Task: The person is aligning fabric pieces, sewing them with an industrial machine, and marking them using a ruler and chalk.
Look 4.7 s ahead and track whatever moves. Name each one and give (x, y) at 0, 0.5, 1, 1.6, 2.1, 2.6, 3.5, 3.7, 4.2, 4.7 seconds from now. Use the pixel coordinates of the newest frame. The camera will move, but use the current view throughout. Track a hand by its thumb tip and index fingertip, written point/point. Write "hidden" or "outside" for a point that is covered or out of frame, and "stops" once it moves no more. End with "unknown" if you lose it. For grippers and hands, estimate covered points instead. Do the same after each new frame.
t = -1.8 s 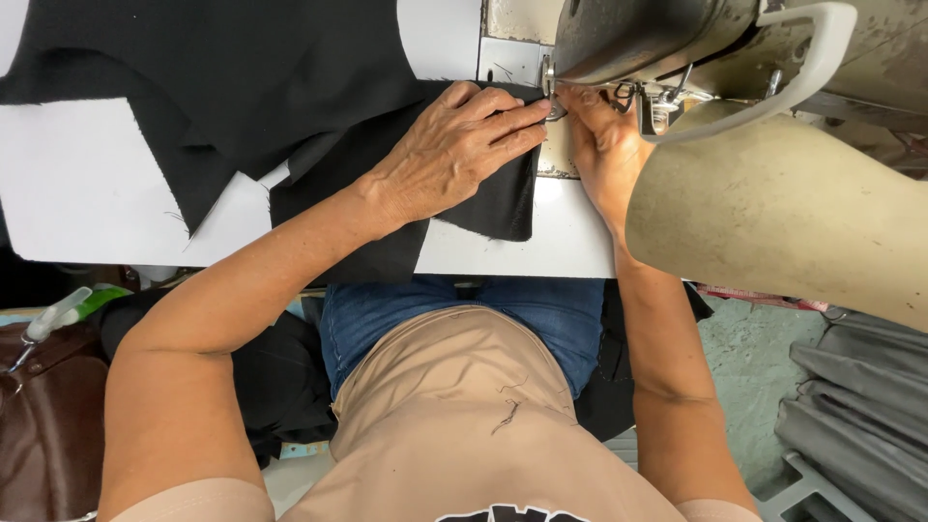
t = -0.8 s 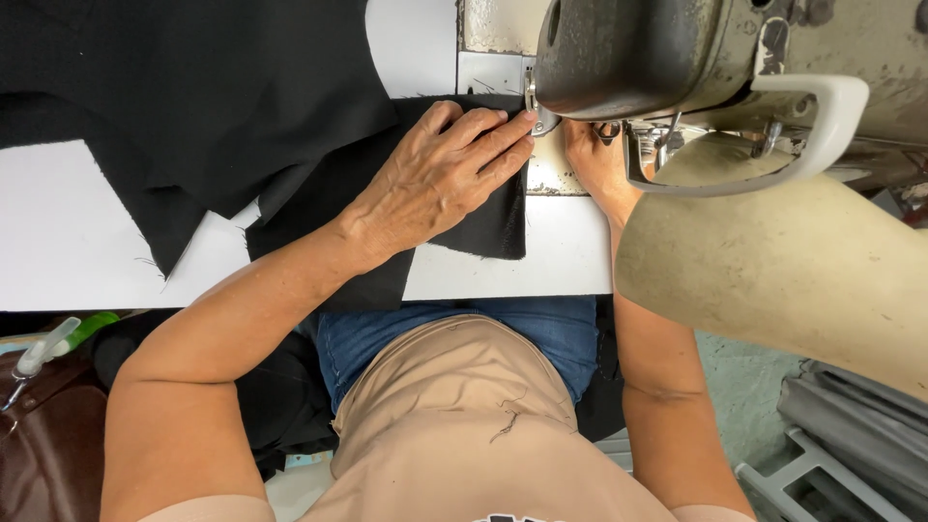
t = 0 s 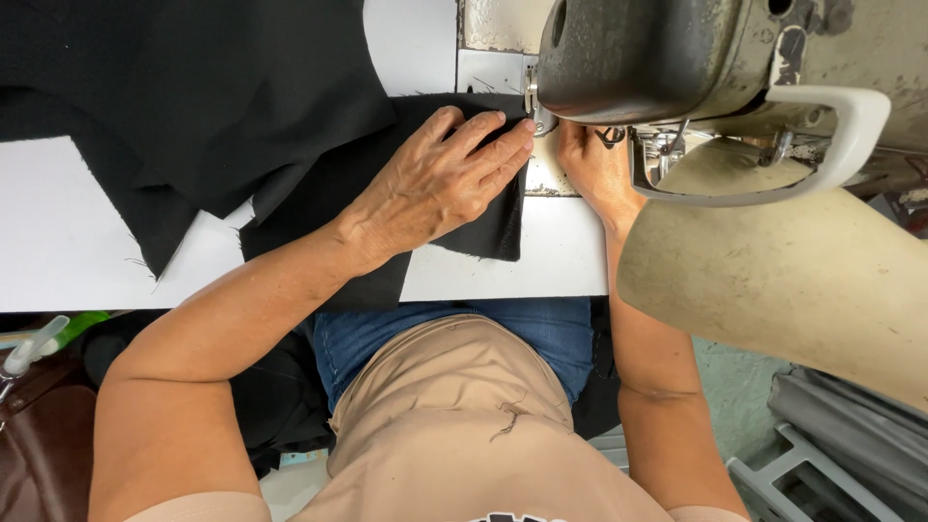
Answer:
small black fabric piece: (394, 200) (392, 198) (391, 196) (394, 218) (402, 218) (401, 217) (410, 212) (405, 223) (390, 208) (388, 201)
left hand: (488, 149)/(528, 142) (486, 143)/(528, 135) (488, 147)/(524, 134) (497, 122)/(506, 150) (524, 137)/(496, 164) (522, 140)/(503, 167) (516, 115)/(497, 141) (516, 135)/(517, 138) (493, 181)/(524, 159) (488, 173)/(519, 165)
right hand: (578, 109)/(581, 135) (574, 107)/(569, 127) (616, 103)/(582, 73) (517, 200)/(528, 222) (545, 196)/(545, 209) (530, 192)/(525, 212) (534, 201)/(531, 174) (534, 198)/(531, 175) (534, 208)/(532, 180) (529, 205)/(523, 182)

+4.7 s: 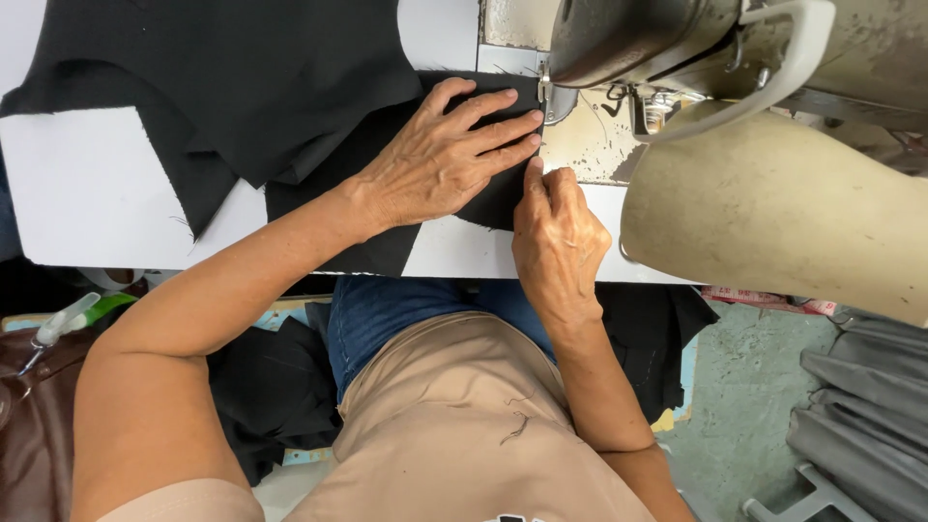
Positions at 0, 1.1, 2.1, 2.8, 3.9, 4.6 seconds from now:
small black fabric piece: (413, 171) (420, 143) (417, 153) (426, 155) (426, 152) (421, 148)
left hand: (507, 146)/(535, 138) (506, 110)/(526, 113) (540, 121)/(533, 141) (543, 118)/(524, 145) (540, 100)/(518, 127) (519, 141)/(540, 133)
right hand: (543, 181)/(538, 158) (543, 143)/(542, 114) (540, 170)/(555, 162) (552, 173)/(560, 168) (559, 179)/(547, 161) (556, 173)/(547, 164)

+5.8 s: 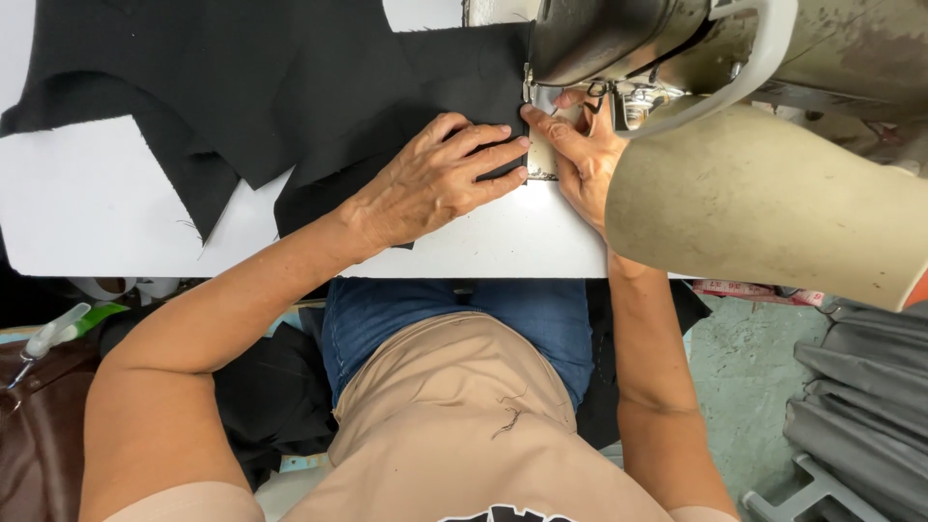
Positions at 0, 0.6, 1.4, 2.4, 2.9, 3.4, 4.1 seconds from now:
small black fabric piece: (406, 128) (403, 125) (413, 80) (411, 75) (413, 66) (413, 52) (412, 64)
left hand: (493, 164)/(517, 171) (488, 158)/(513, 169) (483, 110)/(516, 119) (486, 120)/(504, 125) (478, 107)/(501, 112) (472, 66)/(502, 75) (525, 17)/(524, 9)
right hand: (566, 128)/(527, 107) (547, 132)/(521, 115) (564, 129)/(527, 107) (554, 132)/(524, 119) (555, 126)/(523, 105) (567, 150)/(530, 132) (650, 245)/(648, 221)

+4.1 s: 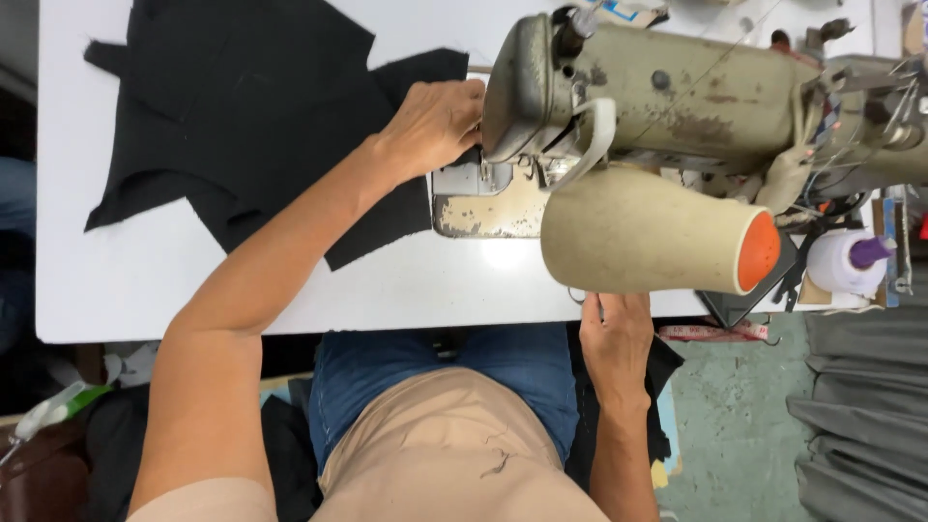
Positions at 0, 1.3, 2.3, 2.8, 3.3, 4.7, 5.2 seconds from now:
small black fabric piece: (394, 160) (357, 190) (351, 223) (349, 240) (349, 240) (407, 214) (383, 233)
large black fabric panel: (239, 109) (239, 109) (239, 109) (239, 109) hidden (233, 217) (233, 217)
metal tailor's scissors: (583, 290) (485, 268) (513, 265) (522, 268) (543, 268) (547, 239) (547, 239)
left hand: (480, 124)/(478, 119) (416, 165)/(415, 170) unknown
right hand: (598, 289)/(592, 268) (520, 307)/(503, 275) (524, 329)/(533, 291) (530, 318)/(535, 285) (555, 324)/(557, 300) (640, 246)/(654, 225) (645, 257)/(649, 220)

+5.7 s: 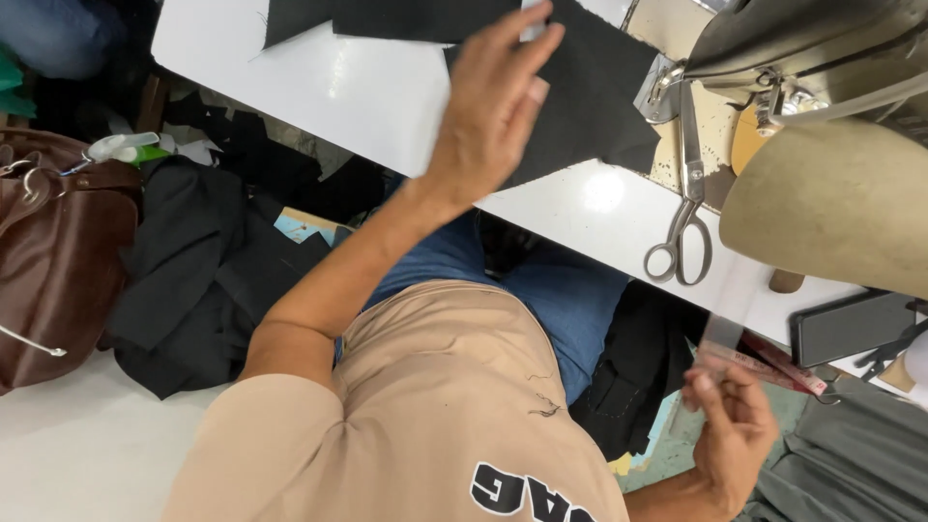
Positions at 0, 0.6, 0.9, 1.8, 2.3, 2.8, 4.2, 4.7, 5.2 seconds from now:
clear plastic ruler: (728, 316) (510, 174) (501, 169) (490, 142) (427, 165) (360, 208) stops
white tailor's chalk: hidden (758, 181) (758, 181) (758, 181) hidden hidden (605, 221) (574, 203) (533, 176)
left hand: (537, 85)/(554, 33) (450, 82)/(462, 42) (454, 82)/(466, 54) (466, 92)/(429, 21) (476, 119)/(489, 94) (446, 167)/(478, 139) (455, 174)/(485, 160) stops
right hand: (700, 375)/(714, 359) (528, 262)/(544, 220) (517, 257)/(530, 214) (506, 254)/(521, 218) (767, 247)/(791, 220) (781, 198)/(808, 177) (598, 217)/(611, 214) (570, 202)/(590, 184) (534, 174)/(539, 153)

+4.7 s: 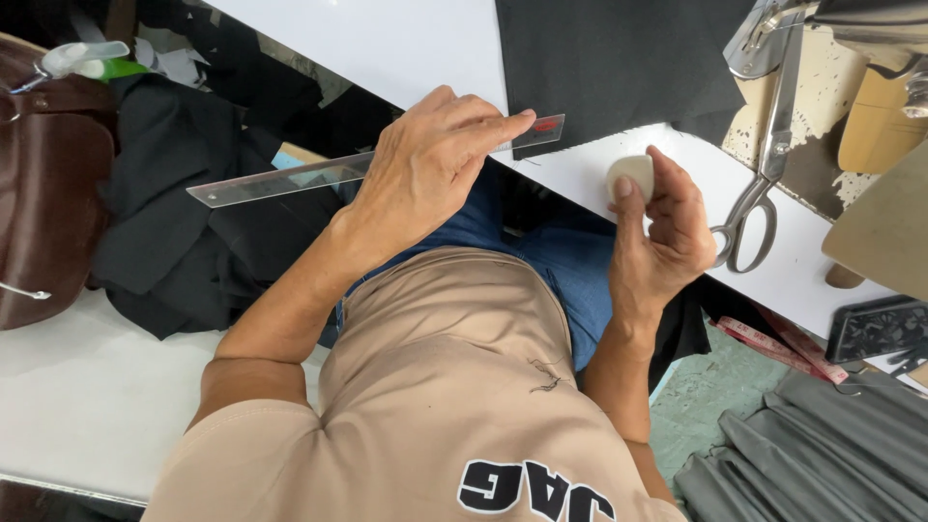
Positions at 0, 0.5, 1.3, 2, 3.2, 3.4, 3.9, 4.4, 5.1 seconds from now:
small black fabric piece: (616, 58) (616, 58) (616, 62) (624, 46) (621, 81) (620, 75) (620, 75) (620, 75) (627, 77)
clear plastic ruler: (377, 164) (375, 168) (415, 174) (329, 106) (333, 100) (332, 97) (331, 99) (334, 104) (393, 124)
white tailor's chalk: (631, 180) (585, 142) (560, 132) (535, 121) (540, 181) (540, 156) (554, 34) (541, 33) (578, 84)
left hand: (479, 132)/(529, 111) (485, 126)/(533, 115) (548, 94)/(541, 92) (415, 24)/outside (433, 42)/(486, 22) (431, 44)/(486, 18) (420, 49)/(484, 17) (422, 46)/(483, 14) (481, 24)/(495, 36)
right hand: (625, 178)/(652, 156) (586, 139)/(598, 114) (572, 134)/(570, 114) (545, 119)/(533, 110) (540, 176)/(534, 173) (546, 152)/(545, 144) (563, 28)/(563, 6) (553, 31)/(544, 14) (591, 76)/(583, 61)

